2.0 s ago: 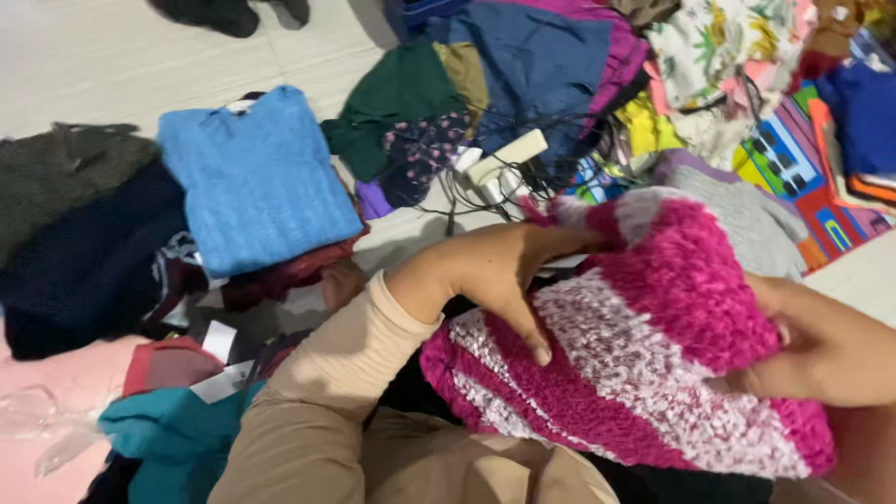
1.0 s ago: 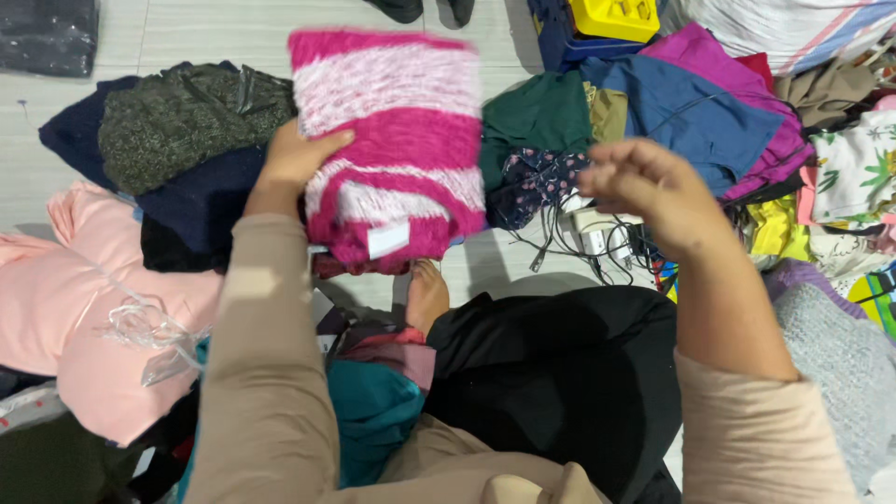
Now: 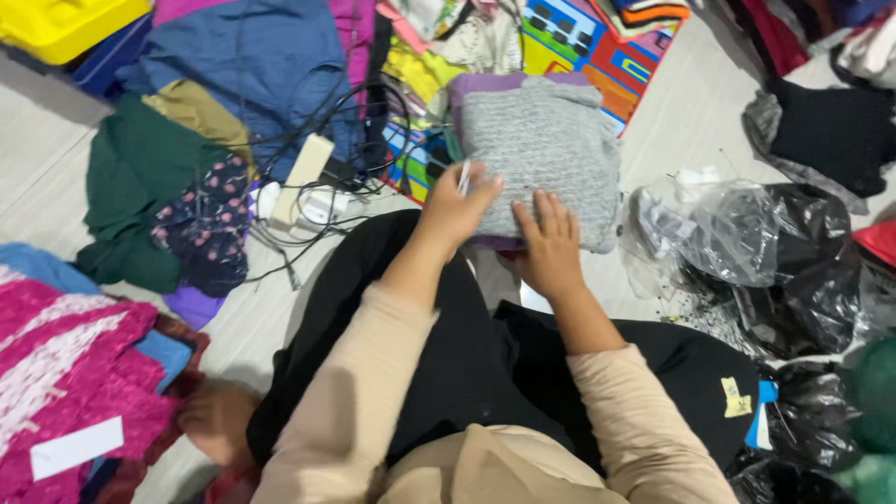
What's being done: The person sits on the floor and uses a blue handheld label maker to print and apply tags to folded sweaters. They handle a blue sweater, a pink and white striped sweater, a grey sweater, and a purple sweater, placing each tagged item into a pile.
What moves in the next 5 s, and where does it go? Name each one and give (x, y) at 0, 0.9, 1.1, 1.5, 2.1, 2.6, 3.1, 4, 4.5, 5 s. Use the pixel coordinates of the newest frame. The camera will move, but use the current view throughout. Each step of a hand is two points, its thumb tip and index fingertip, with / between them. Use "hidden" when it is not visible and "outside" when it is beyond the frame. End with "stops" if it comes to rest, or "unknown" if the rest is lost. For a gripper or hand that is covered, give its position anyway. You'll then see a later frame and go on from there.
grey buttoned knit sweater: (540, 161) (553, 160) (561, 183) (600, 188) (545, 190) (541, 200) (544, 211) (552, 233) (583, 222) (583, 222)
blue tagging gun: (763, 409) (763, 409) (763, 409) (763, 409) (763, 409) (763, 409) (763, 409) (763, 409) (770, 389) (829, 361)
bunch of white barcode tags: (465, 178) (466, 180) (501, 236) (513, 291) (490, 206) (513, 150) (519, 224) (505, 189) (573, 264) (578, 280)
left hand: (501, 184)/(477, 172) (516, 193)/(482, 191) (558, 243)/(516, 231) (539, 314)/(535, 318) (519, 217)/(496, 200) (512, 162)/(512, 138) (526, 230)/(527, 211) (523, 203)/(521, 164) (592, 263)/(588, 259) (607, 295)/(595, 274)
right hand: (521, 261)/(516, 205) (612, 261)/(615, 267) (598, 235)/(561, 244) (618, 198)/(623, 182) (579, 218)/(594, 208) (575, 190)/(579, 151) (571, 225)/(566, 219) (564, 221)/(568, 202) (765, 409)/(780, 402) (801, 380)/(808, 377)

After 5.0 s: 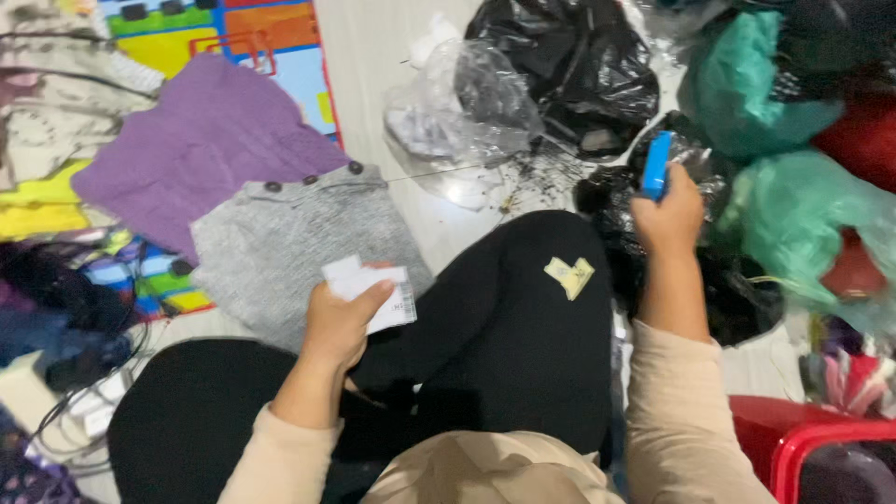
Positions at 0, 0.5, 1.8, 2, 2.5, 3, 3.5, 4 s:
blue tagging gun: (657, 165) (414, 301) (441, 185) (441, 182) (455, 183) stops
bunch of white barcode tags: (370, 290) (333, 278) (270, 265) (272, 264) (272, 265) (274, 265) (283, 259) (283, 257)
clear plastic bag of tags: (459, 106) (459, 106) (468, 116) (469, 82) stops
left hand: (404, 284)/(388, 265) (363, 264)/(348, 258) (288, 253)/(275, 255) (291, 252)/(276, 252) (293, 251)/(273, 252) (294, 250)/(278, 252) (300, 249)/(286, 249) (306, 247)/(289, 247)
right hand: (648, 196)/(655, 186) (395, 320)/(391, 304) (465, 198)/(460, 170) (454, 179)/(454, 164) (585, 146)/(590, 138) (604, 127)/(602, 128) (513, 166)/(502, 142) (571, 109)/(563, 127)

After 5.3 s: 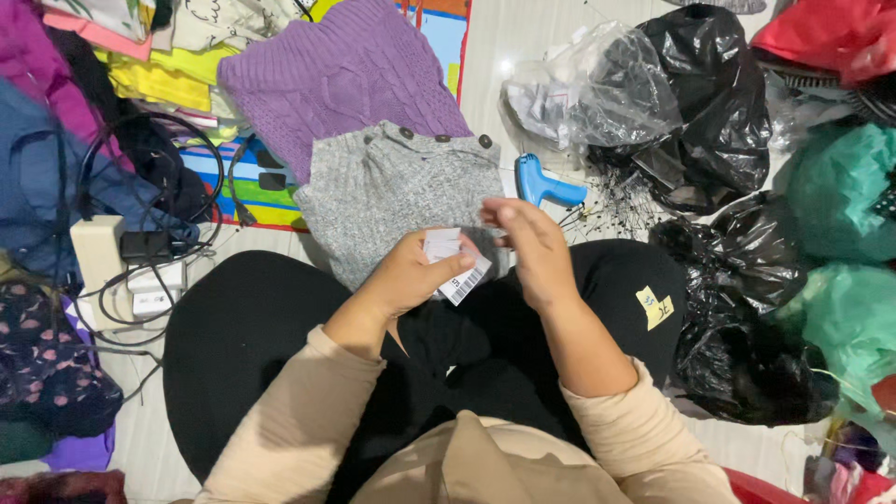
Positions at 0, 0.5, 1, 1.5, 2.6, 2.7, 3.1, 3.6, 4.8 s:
grey buttoned knit sweater: (399, 196) (399, 196) (399, 196) (399, 196) (399, 196) (399, 196) (409, 225) stops
bunch of white barcode tags: (451, 256) (414, 220) (417, 222) (421, 232) (375, 178) (397, 199) (364, 171) (382, 192) (356, 175)
single white size tag: hidden hidden (439, 245) (445, 250) (433, 250) (432, 250) (429, 254) (426, 258) (415, 240)
left hand: (479, 260)/(475, 246) (441, 215)/(433, 205) (453, 220)/(444, 210) (449, 225)/(449, 216) (380, 190)/(378, 173) (388, 212)/(394, 192) (351, 186)/(366, 173) (373, 210)/(372, 194) (380, 176)/(379, 169)
right hand: (490, 218)/(480, 214) (479, 201)/(485, 195) (450, 221)/(454, 225) (454, 223)/(456, 223) (425, 202)/(430, 210) (408, 199)/(412, 207) (398, 189)/(401, 191) (415, 227)/(418, 221) (407, 206)/(409, 208)

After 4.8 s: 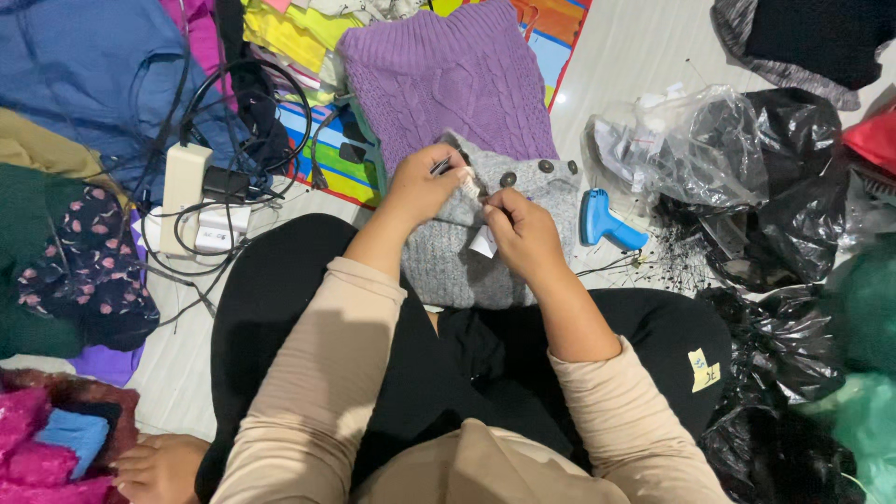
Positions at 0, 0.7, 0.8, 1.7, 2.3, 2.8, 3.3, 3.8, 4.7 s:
grey buttoned knit sweater: (479, 231) (479, 234) (480, 234) (480, 238) (480, 236) (480, 233) (480, 237) (480, 237) (481, 211)
bunch of white barcode tags: (441, 167) (451, 183) (456, 187) (471, 203) (442, 182) (423, 154) (450, 181) (460, 195) (372, 168)
single white size tag: (484, 242) (499, 240) (500, 243) (489, 240) (487, 235) (494, 197) (501, 222) (501, 230) (458, 121)
left hand: (464, 173)/(465, 166) (466, 205)/(461, 185) (462, 196)/(463, 188) (475, 205)/(480, 198) (463, 194)/(461, 188) (470, 161)/(464, 163) (484, 195)/(483, 167) (486, 209)/(489, 191) (410, 168)/(375, 177)
right hand: (487, 208)/(486, 210) (492, 193)/(492, 198) (491, 196)/(490, 199) (488, 208)/(487, 186) (496, 190)/(494, 191) (514, 201)/(529, 168) (497, 194)/(504, 184) (490, 211)/(494, 201) (556, 196)/(562, 203)

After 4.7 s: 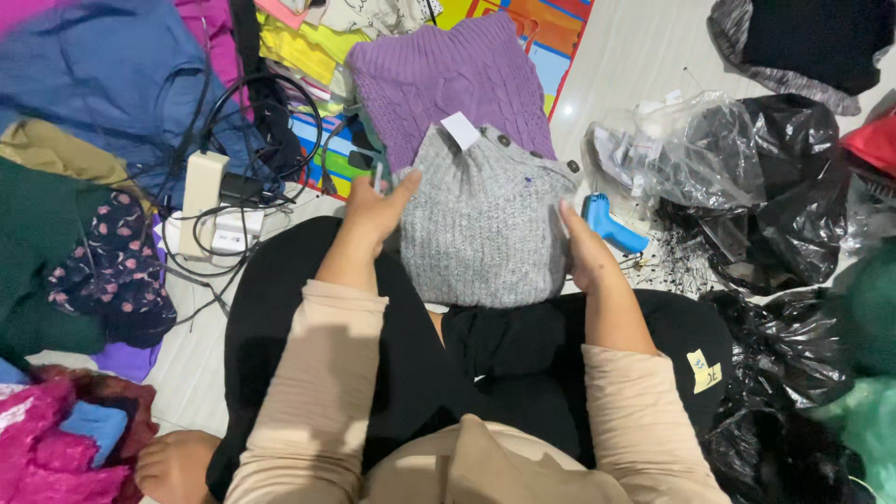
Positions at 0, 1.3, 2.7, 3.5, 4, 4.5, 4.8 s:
grey buttoned knit sweater: (483, 217) (363, 210) outside outside hidden hidden hidden
purple cable-knit sweater: (448, 84) (448, 84) (448, 84) (466, 184) (471, 183) (480, 176) (484, 170)
bunch of white barcode tags: (378, 176) hidden (114, 434) (364, 210) (438, 121) (451, 285) (489, 208)
left hand: (414, 176)/(381, 185) (323, 324)/(353, 310) (149, 407)/(167, 417) (397, 193)/(392, 203) (438, 142)/(431, 100) (443, 291)/(442, 288) (494, 226)/(487, 190)
right hand: (555, 202)/(562, 210) (490, 244)/(494, 249) (282, 312)/(272, 296) (482, 281)/(462, 255) (512, 163)/(507, 107) (541, 278)/(529, 243) (512, 216)/(516, 191)

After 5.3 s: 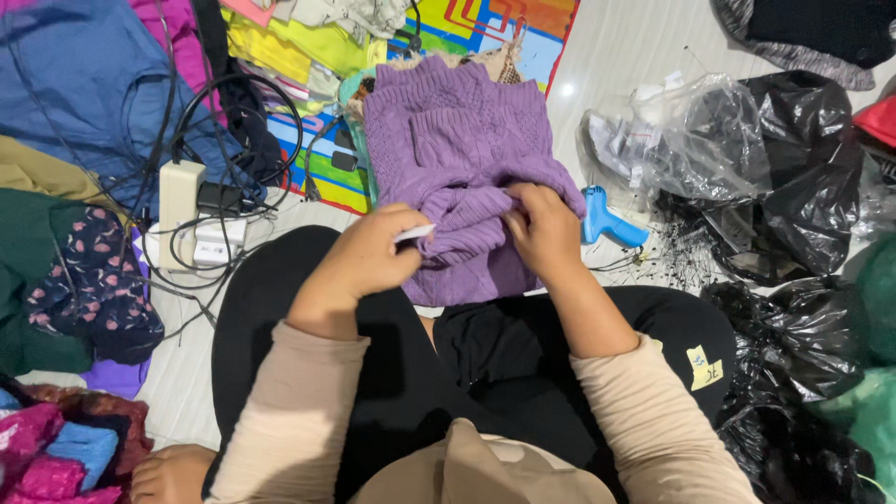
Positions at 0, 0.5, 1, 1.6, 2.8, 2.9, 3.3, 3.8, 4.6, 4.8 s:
blue tagging gun: (608, 221) (608, 221) (608, 221) (608, 221) (608, 221) (608, 221) (592, 215) (607, 195) (528, 285) (531, 285)
bunch of white barcode tags: (414, 234) (451, 246) (493, 226) (466, 249) (454, 150) (459, 157) (446, 172) (442, 214) (464, 225) (467, 226)
left hand: (421, 252)/(434, 236) (446, 259)/(440, 251) (479, 229)/(490, 218) (450, 283)/(447, 238) (456, 160)/(451, 152) (468, 168)/(459, 150) (464, 187)/(455, 160) (460, 217)/(466, 180) (496, 228)/(484, 216) (496, 229)/(482, 218)
right hand: (508, 215)/(508, 194) (494, 226)/(476, 214) (503, 295)/(497, 287) (495, 293)/(492, 232) (486, 228)/(461, 215) (490, 229)/(464, 209) (602, 209)/(598, 185) (600, 217)/(624, 203) (523, 290)/(520, 271) (527, 291)/(523, 275)

